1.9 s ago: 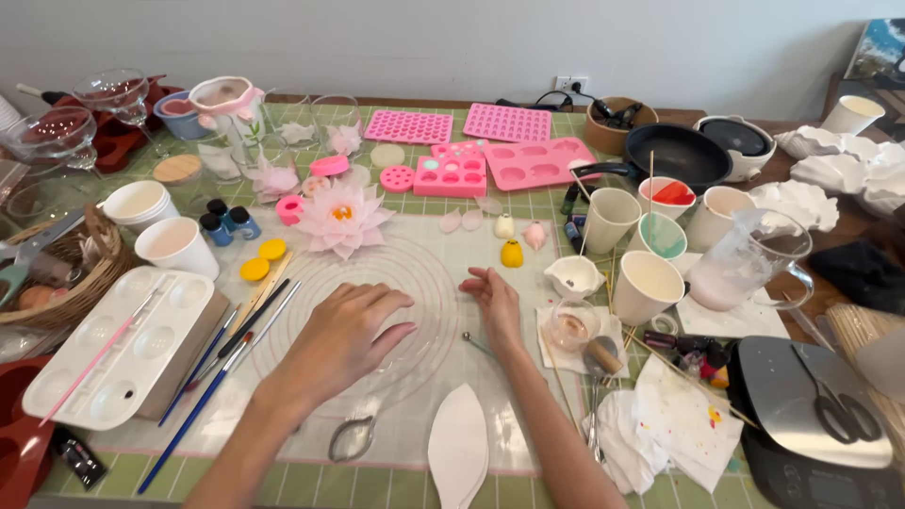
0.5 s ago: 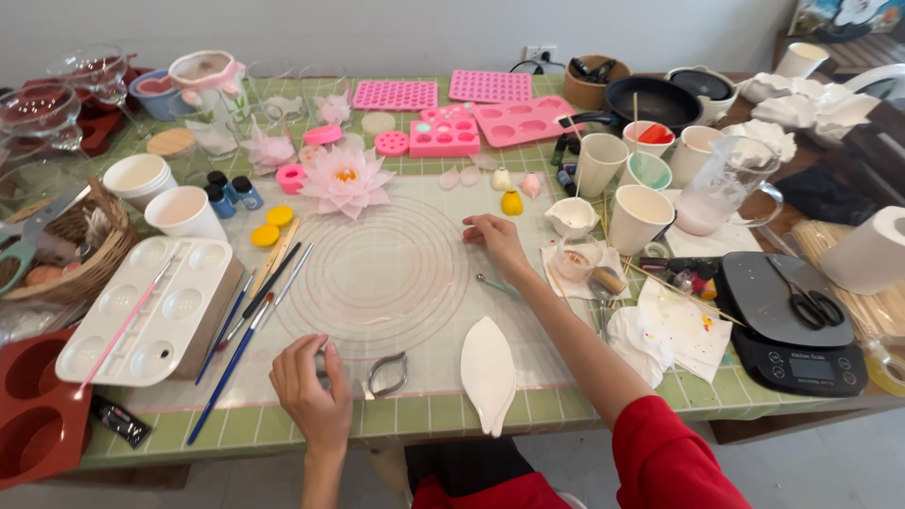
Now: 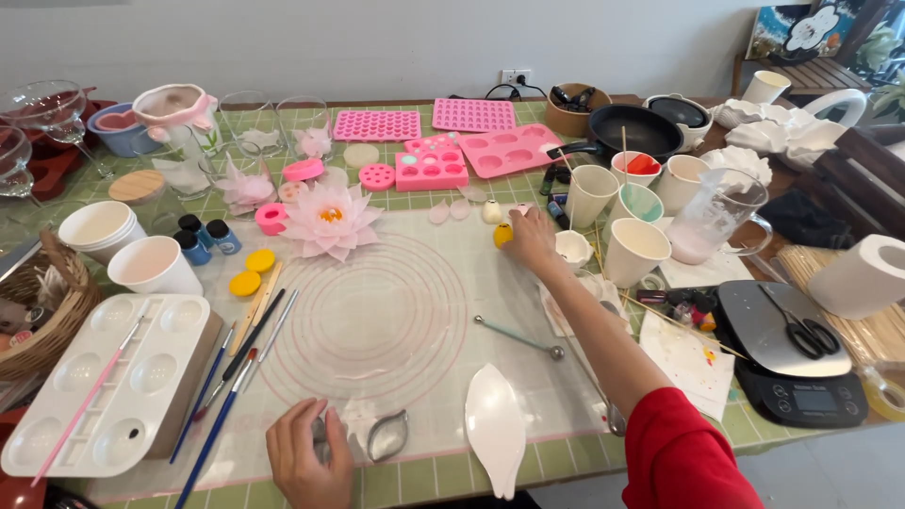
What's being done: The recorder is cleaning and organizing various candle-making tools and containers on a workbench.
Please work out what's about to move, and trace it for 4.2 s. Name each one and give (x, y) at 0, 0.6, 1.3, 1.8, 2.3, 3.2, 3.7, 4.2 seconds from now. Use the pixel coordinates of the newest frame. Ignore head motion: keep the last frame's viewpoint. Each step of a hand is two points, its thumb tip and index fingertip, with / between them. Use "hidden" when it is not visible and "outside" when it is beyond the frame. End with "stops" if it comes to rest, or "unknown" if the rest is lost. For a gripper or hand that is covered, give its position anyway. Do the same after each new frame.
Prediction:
yellow egg-shaped figurine: (502, 235) (503, 231) (520, 201) (522, 203) (515, 207) (501, 246) stops
right hand: (504, 248)/(513, 212) (504, 250)/(505, 219) (514, 221)/(526, 183) (513, 225)/(531, 184) (509, 228)/(521, 181) (497, 264)/(501, 232) (492, 301)/(479, 283) (490, 336)/(484, 323)

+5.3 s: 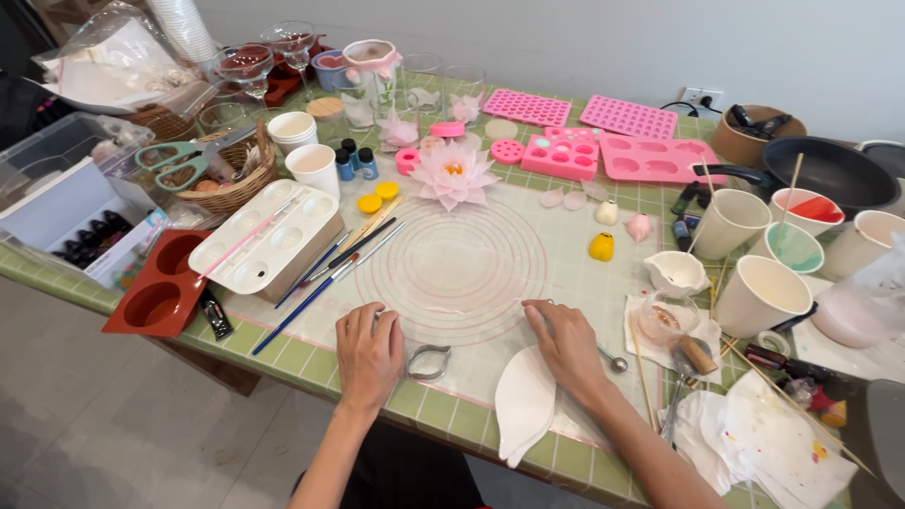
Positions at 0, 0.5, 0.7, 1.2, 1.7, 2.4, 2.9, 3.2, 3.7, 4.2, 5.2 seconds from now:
crumpled white tissue: (711, 441) (711, 441) (711, 441) (711, 441) (711, 441) (711, 441) (711, 441) (745, 411) (814, 350) (878, 349) (836, 412)
left hand: (397, 324)/(394, 315) (402, 325)/(398, 314) (398, 323)/(395, 304) (380, 316)/(371, 294) (370, 304)/(357, 283) (467, 291)/(462, 268) (451, 290)/(446, 268) (461, 283)/(454, 267) (519, 250)/(512, 229) (755, 134)/(743, 101) (725, 364)/(714, 358)
right hand: (530, 309)/(526, 307) (525, 310)/(523, 302) (534, 305)/(528, 300) (556, 323)/(548, 316) (585, 376)/(583, 358) (702, 360)/(720, 351) (703, 356)/(721, 354) (662, 368)/(674, 356) (796, 367)/(803, 346) outside/(903, 365) (871, 451)/(838, 426)

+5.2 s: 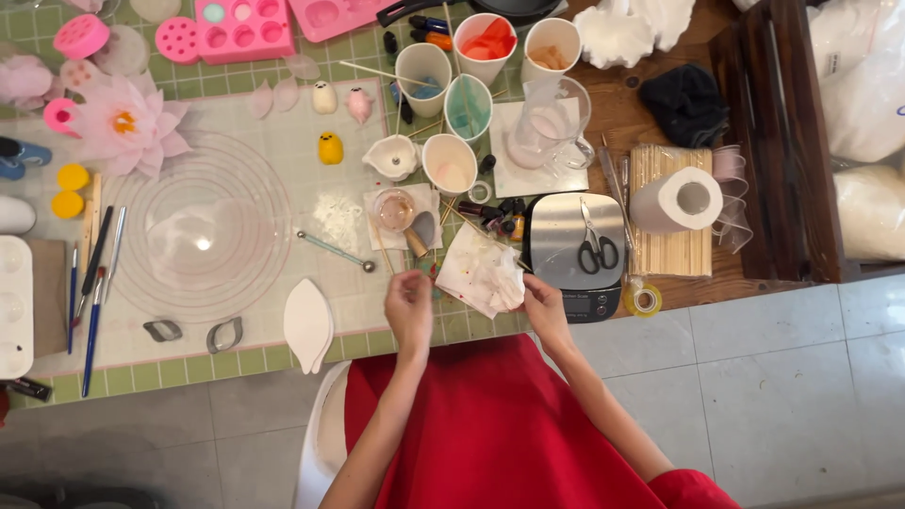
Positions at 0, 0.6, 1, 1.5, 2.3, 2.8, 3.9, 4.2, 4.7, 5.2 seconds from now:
crumpled white tissue: (498, 280) (455, 273) (482, 282) stops
white paper cup with cream residue: (450, 164) (450, 164) (450, 164) (450, 164) (437, 139) (350, 173) (345, 188) (345, 190) (379, 167) (446, 146)
bunch of wooden skewers: hidden hidden hidden (448, 200) (448, 200) (448, 200) (444, 137) (450, 141) (453, 146) (508, 134)
left hand: (429, 281)/(426, 274) (415, 281)/(404, 281) (404, 281)/(396, 282) (395, 273)/(388, 276) (458, 159)/(409, 85) (372, 184)/(283, 128) (363, 192)/(278, 143) (362, 191)/(278, 144) (402, 172)/(333, 117) (469, 166)/(437, 102)
right hand: (519, 292)/(507, 278) (461, 264)/(454, 247) (436, 245)/(434, 227) (451, 256)/(446, 243) (473, 210)/(468, 201) (468, 204)/(458, 198) (432, 164)/(448, 167) (444, 172)/(461, 171) (454, 172)/(461, 174) (498, 154)/(499, 148)

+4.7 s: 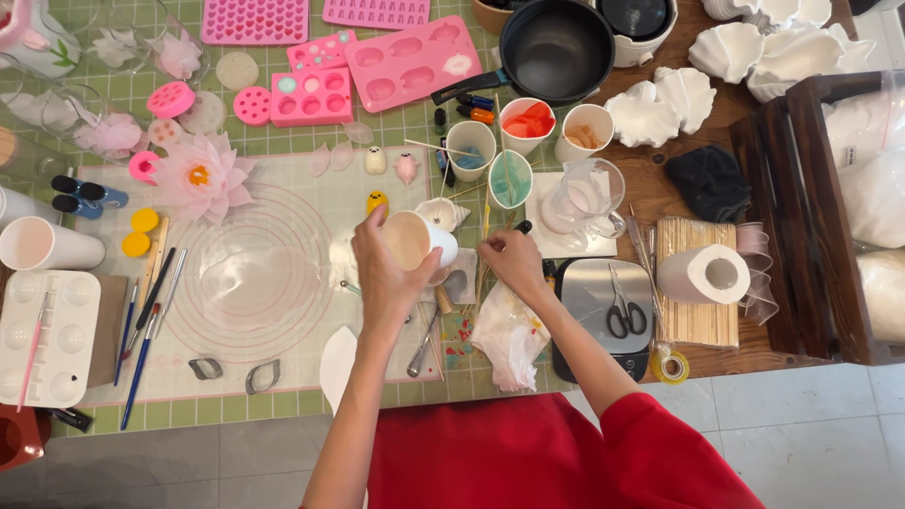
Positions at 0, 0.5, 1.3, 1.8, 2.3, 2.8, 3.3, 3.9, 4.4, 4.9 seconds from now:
white paper cup with cream residue: (416, 242) (478, 222) (475, 231) stops
bunch of wooden skewers: (485, 226) (539, 226) (584, 240) (559, 283) (537, 308) (506, 330) (507, 328) (507, 324) (507, 330) (512, 312)
left hand: (440, 255)/(383, 205) (500, 247)/(474, 191) (480, 290)/(476, 287) (484, 286)/(477, 278) (463, 341)/(462, 346) (461, 347)/(461, 349) (501, 350)/(497, 352) (499, 347)/(494, 347) (494, 359)/(488, 359) (503, 351)/(498, 348)
right hand: (484, 247)/(490, 249) (528, 241)/(529, 234) (571, 254)/(574, 243) (552, 290)/(549, 278) (532, 311)/(527, 303) (512, 321)/(506, 316) (514, 327)/(504, 323) (515, 318)/(505, 315) (523, 304)/(512, 299) (505, 320)/(496, 322)

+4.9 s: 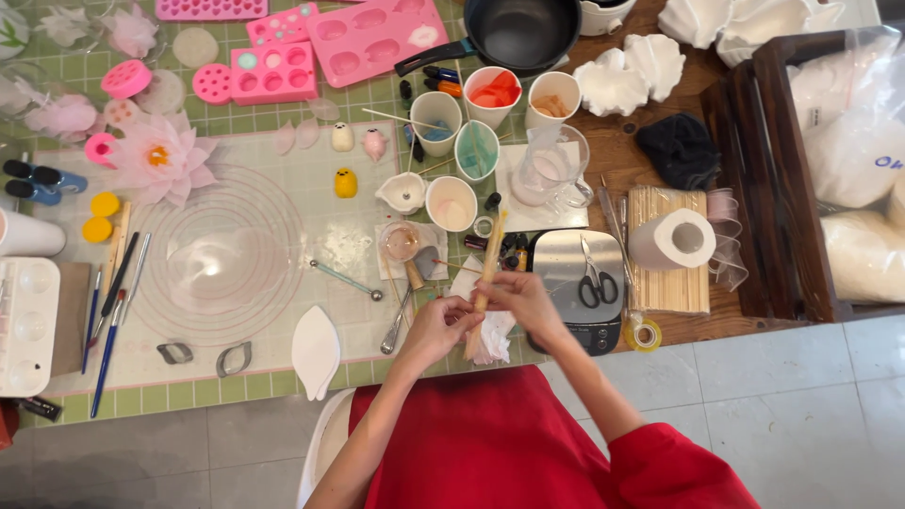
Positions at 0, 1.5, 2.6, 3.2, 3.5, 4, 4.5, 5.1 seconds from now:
crumpled white tissue: (492, 336) (486, 338) (484, 304) (486, 317) (483, 311) (368, 348) (359, 346) (349, 339)
bunch of wooden skewers: (486, 277) (603, 201) stops
single wooden skewer: (464, 269) (494, 279) (557, 298) (641, 166) (611, 185) hidden hidden hidden
left hand: (480, 317)/(476, 315) (495, 347)/(494, 315) (464, 284)/(462, 280) (499, 334)/(490, 304) (491, 327)/(483, 321) (363, 352)/(350, 336) (349, 351)/(343, 338) (333, 346)/(333, 330)
right hand: (481, 286)/(473, 289) (538, 283)/(539, 274) (602, 325)/(600, 320) (645, 206)/(655, 199) (624, 197)/(627, 191) (457, 342)/(447, 330) (389, 341)/(393, 333) (387, 355)/(402, 332)

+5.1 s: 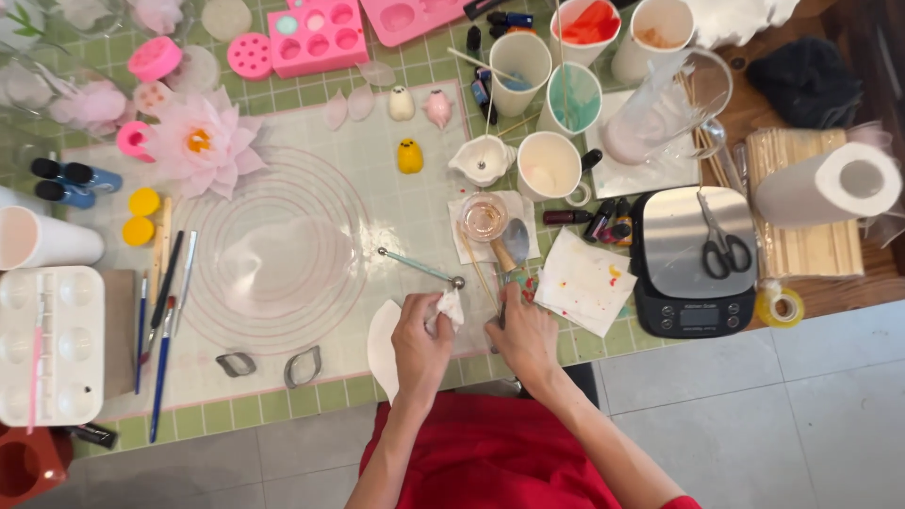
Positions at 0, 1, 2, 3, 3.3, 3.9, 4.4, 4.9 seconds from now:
crumpled white tissue: (447, 308) (496, 314) (492, 325) (481, 321) stops
paint-stained paper towel: (584, 280) (584, 280) (584, 280) (584, 280) (584, 280) (584, 280) (607, 281) (597, 283)
metal spoon: (509, 271) (513, 319) (520, 304) (470, 267) (393, 172) (447, 174) (533, 184) (555, 177)
left hand: (440, 314)/(438, 295) (483, 334)/(490, 321) (490, 349)/(485, 332) (469, 304)/(475, 302) (368, 209)/(369, 209) (414, 210)/(409, 201) (496, 174)/(509, 170) (555, 141)/(563, 147)
right hand: (492, 325)/(507, 297) (508, 346)/(523, 330) (504, 331)/(514, 322) (477, 358)/(494, 348) (510, 342)/(515, 332) (512, 299)/(522, 281) (538, 288)/(553, 268) (538, 275)/(556, 246)

